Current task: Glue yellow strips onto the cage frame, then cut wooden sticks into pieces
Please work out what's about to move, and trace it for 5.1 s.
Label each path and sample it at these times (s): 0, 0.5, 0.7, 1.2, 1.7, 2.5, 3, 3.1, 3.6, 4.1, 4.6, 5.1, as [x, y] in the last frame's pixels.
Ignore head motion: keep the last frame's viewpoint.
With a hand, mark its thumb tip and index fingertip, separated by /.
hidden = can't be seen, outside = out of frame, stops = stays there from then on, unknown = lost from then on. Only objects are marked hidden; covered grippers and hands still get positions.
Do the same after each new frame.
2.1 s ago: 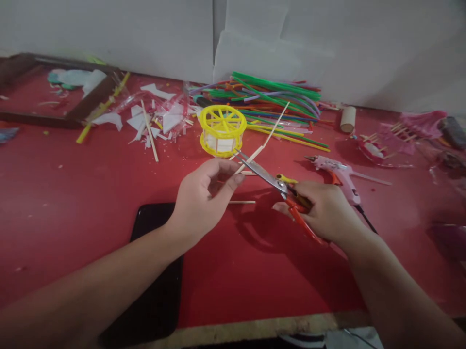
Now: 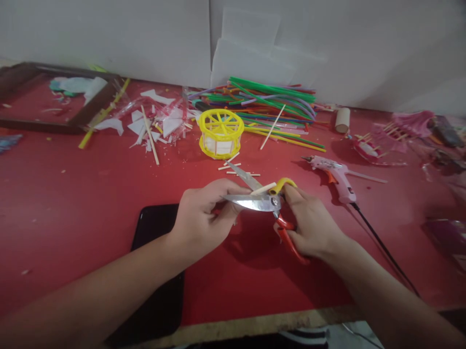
red and yellow handled scissors: [275, 203] [274, 199] [274, 199] [276, 199] [279, 204] [273, 199] [275, 201] [276, 201] [272, 197] [285, 175] [281, 173] [280, 169]
wooden stick: [256, 192] [256, 189] [256, 187] [257, 190] [260, 195] [255, 188] [256, 190] [257, 190] [252, 187] [218, 154] [254, 192] [259, 202]
left hand: [239, 198]/[249, 201] [239, 198]/[249, 199] [240, 196]/[247, 201] [240, 198]/[248, 198] [236, 205]/[251, 203] [236, 197]/[249, 204] [237, 198]/[250, 199] [239, 198]/[250, 201] [240, 195]/[245, 208] [220, 161]/[225, 174] [247, 198]/[247, 199] [247, 208]/[251, 214]
right hand: [277, 222]/[281, 208] [277, 217]/[279, 204] [275, 218]/[280, 206] [278, 216]/[283, 206] [278, 219]/[290, 210] [274, 214]/[284, 206] [274, 216]/[283, 206] [276, 216]/[287, 207] [266, 212]/[283, 201] [274, 195]/[290, 183] [297, 187]/[295, 178] [271, 210]/[260, 209]

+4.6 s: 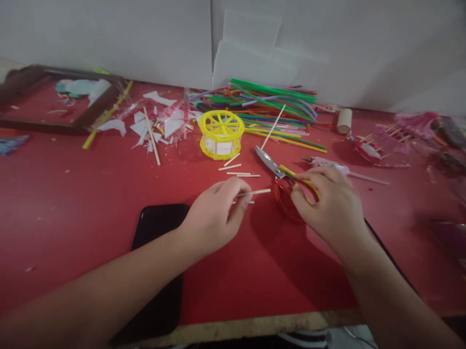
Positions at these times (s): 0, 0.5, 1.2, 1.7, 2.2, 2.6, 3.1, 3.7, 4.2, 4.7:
wooden stick: [253, 193] [259, 203] [260, 205] [251, 201] [243, 197] [244, 197] [246, 197] [241, 175] [239, 181] hidden
short wooden stick piece: [244, 203] [244, 203] [244, 203] [244, 203] [244, 203] [244, 203] [244, 203] [244, 203] [248, 196] [253, 189]
long wooden stick: [273, 127] [273, 127] [273, 127] [273, 127] [273, 127] [273, 127] [276, 105] [323, 149] [338, 145] [312, 154]
left hand: [246, 199]/[247, 199] [247, 209]/[250, 214] [250, 208]/[250, 213] [242, 192]/[248, 195] [238, 193]/[243, 190] [252, 212]/[248, 210] [239, 206]/[237, 202] [235, 175]/[242, 177] [240, 179]/[245, 188] [250, 193]/[251, 193]
right hand: [297, 188]/[296, 180] [271, 211]/[260, 210] [268, 212]/[258, 213] [270, 180]/[265, 168] [180, 84]/[182, 92] [267, 104]/[272, 108] [267, 114]/[267, 104] [295, 163]/[295, 166] [288, 176]/[292, 169] [267, 187]/[273, 183]

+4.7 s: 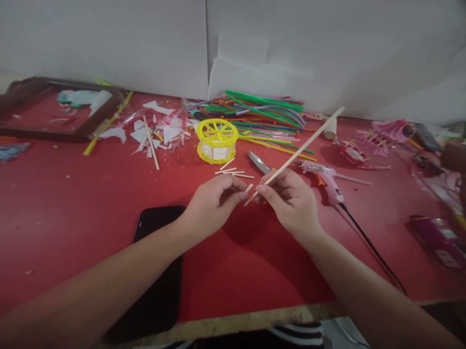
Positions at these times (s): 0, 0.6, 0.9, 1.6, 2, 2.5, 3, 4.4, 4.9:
short wooden stick piece: [248, 190] [250, 196] [248, 200] [254, 187] [241, 190] [241, 179] [247, 179] [247, 202] [248, 201]
long wooden stick: [294, 156] [275, 147] [257, 161] [198, 116] [158, 103] [210, 120] [232, 134] [256, 145] [259, 157]
left hand: [244, 194]/[246, 194] [250, 201]/[246, 200] [252, 207]/[242, 197] [220, 162]/[217, 162] [200, 154]/[206, 162] [220, 165]/[221, 175] [232, 174]/[229, 185] [244, 200]/[248, 200] [245, 203]/[244, 209]
right hand: [259, 188]/[265, 184] [254, 194]/[249, 192] [251, 198]/[248, 178] [261, 184]/[260, 181] [258, 189]/[249, 187] [254, 193]/[247, 185] [261, 189]/[253, 190] [255, 197]/[258, 188] [251, 202]/[249, 201]

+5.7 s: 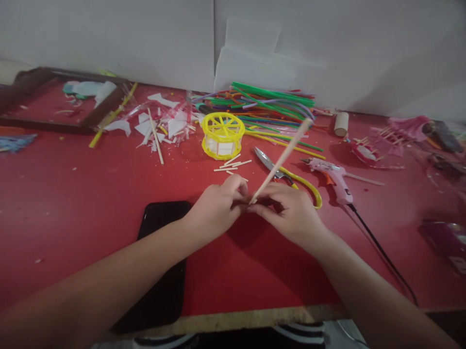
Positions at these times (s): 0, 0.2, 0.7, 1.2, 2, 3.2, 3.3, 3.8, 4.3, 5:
red and yellow handled scissors: [278, 173] [278, 173] [278, 173] [278, 173] [279, 175] [307, 206] [306, 206] [304, 206] [311, 222] [311, 221]
short wooden stick piece: [253, 202] [253, 202] [254, 203] [253, 203] [254, 202] [254, 201] [253, 201] [254, 200] [260, 218] [257, 217]
long wooden stick: [281, 160] [291, 169] [289, 170] [285, 170] [284, 169] [284, 159] [285, 160] [284, 156] [272, 183] [277, 178]
left hand: [240, 205]/[243, 198] [244, 207]/[243, 197] [246, 207]/[243, 194] [244, 208]/[245, 194] [252, 210]/[251, 209] [249, 205]/[252, 210] [249, 206]/[251, 210] [250, 208]/[252, 208] [264, 227]/[263, 201] [263, 225]/[272, 193]
right hand: [251, 207]/[249, 205] [251, 205]/[249, 207] [251, 205]/[252, 208] [249, 205]/[253, 208] [292, 196]/[301, 194] [317, 224]/[336, 211] [317, 224]/[336, 211] [312, 224]/[338, 217] [321, 248]/[342, 239] [320, 249]/[337, 237]

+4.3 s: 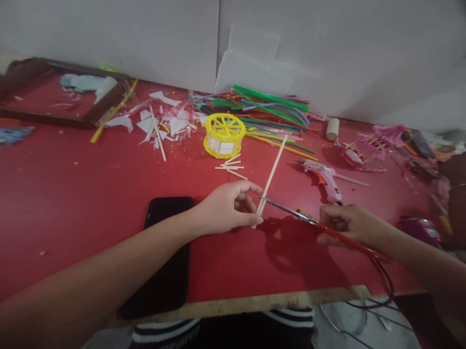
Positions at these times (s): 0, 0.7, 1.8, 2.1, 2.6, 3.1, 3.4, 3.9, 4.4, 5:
red and yellow handled scissors: [304, 217] [305, 216] [330, 159] [291, 168] [269, 185] [265, 192] [265, 193] [266, 191] [274, 181] [275, 179]
short wooden stick piece: [259, 212] [257, 211] [245, 182] [233, 186] stops
long wooden stick: [270, 180] [274, 176] [353, 74] [290, 94] [263, 128] [299, 154] [296, 154] [303, 153] [237, 138] [137, 115]
left hand: [263, 221]/[262, 197] [262, 218]/[270, 191] [242, 190]/[246, 183] [234, 182]/[235, 170] [236, 174]/[232, 177] [242, 189]/[244, 192] [242, 190]/[245, 192] [233, 189]/[246, 189] [248, 191]/[251, 199] [245, 185]/[248, 188]
right hand: [313, 240]/[332, 232] [312, 242]/[327, 231] [321, 177]/[340, 182] [282, 187]/[300, 185] [265, 200]/[273, 190] [258, 205]/[273, 198] [257, 205]/[273, 200] [256, 203]/[273, 197] [264, 197]/[283, 196] [265, 193]/[281, 191]

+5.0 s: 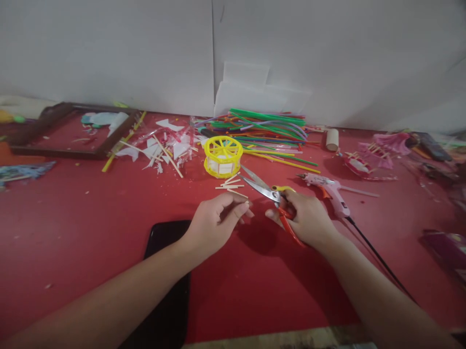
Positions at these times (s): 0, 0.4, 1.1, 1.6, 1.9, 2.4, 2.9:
red and yellow handled scissors: [277, 197] [287, 192] [286, 192] [286, 192] [288, 192] [291, 188] [279, 191]
long wooden stick: [140, 150] [140, 150] [140, 150] [140, 150] [154, 151] [169, 152] [185, 189]
short wooden stick piece: [247, 204] [244, 207] [237, 203] [221, 181] stops
left hand: [245, 206]/[249, 208] [247, 209]/[250, 207] [243, 194]/[239, 186] [211, 174]/[214, 163] [155, 153]/[160, 149] [149, 147]/[153, 145] [206, 171]/[213, 154]
right hand: [267, 212]/[284, 209] [274, 203]/[287, 203] [273, 202]/[290, 207] [273, 203]/[291, 207] [275, 201]/[293, 206] [278, 196]/[294, 204] [286, 203]/[294, 203]

